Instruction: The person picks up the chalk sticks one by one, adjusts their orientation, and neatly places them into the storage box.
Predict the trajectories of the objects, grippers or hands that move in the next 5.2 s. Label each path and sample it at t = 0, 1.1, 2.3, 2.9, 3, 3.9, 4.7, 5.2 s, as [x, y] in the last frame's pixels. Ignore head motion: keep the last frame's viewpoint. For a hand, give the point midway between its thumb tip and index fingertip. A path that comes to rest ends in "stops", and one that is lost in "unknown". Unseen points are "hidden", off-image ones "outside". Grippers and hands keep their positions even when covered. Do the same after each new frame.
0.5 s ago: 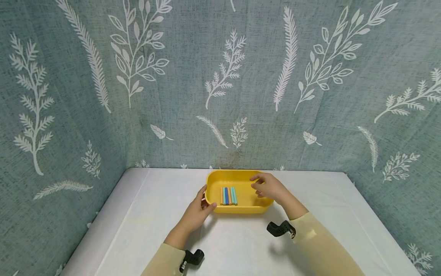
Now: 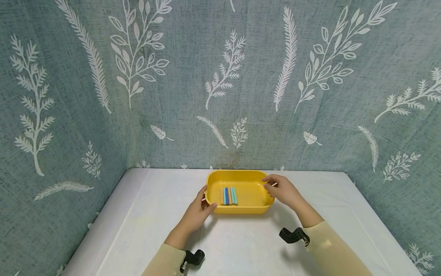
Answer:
orange chalk stick: [291, 198] [291, 198] [291, 199] [292, 198] [292, 198] [288, 190] [271, 181] [259, 182]
right hand: [257, 184] [284, 191] [285, 195] [284, 195] [285, 194] [280, 186] [263, 177] [252, 177]

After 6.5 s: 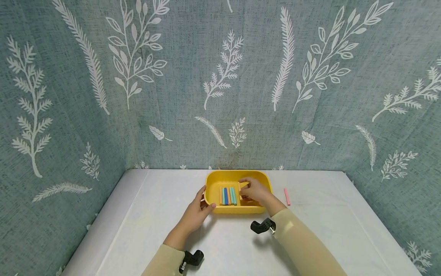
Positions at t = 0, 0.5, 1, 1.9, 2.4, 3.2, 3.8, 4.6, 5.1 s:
right hand: [233, 186] [231, 189] [230, 190] [233, 188] [242, 184] [265, 182] [278, 182] [283, 189] [280, 190]

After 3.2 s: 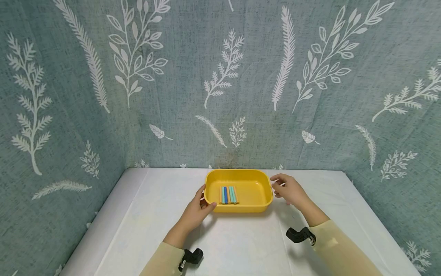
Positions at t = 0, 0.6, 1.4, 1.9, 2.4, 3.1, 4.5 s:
pink chalk stick: [287, 199] [287, 199] [287, 199] [286, 195] [285, 196] [288, 196] [272, 183]
right hand: [265, 182] [277, 181] [283, 188] [280, 189] [277, 192] [280, 190] [264, 177]

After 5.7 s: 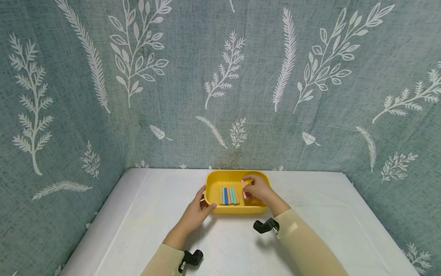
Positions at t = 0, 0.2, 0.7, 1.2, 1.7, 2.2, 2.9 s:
right hand: [236, 184] [235, 186] [233, 190] [232, 190] [232, 190] [235, 188] [250, 185]

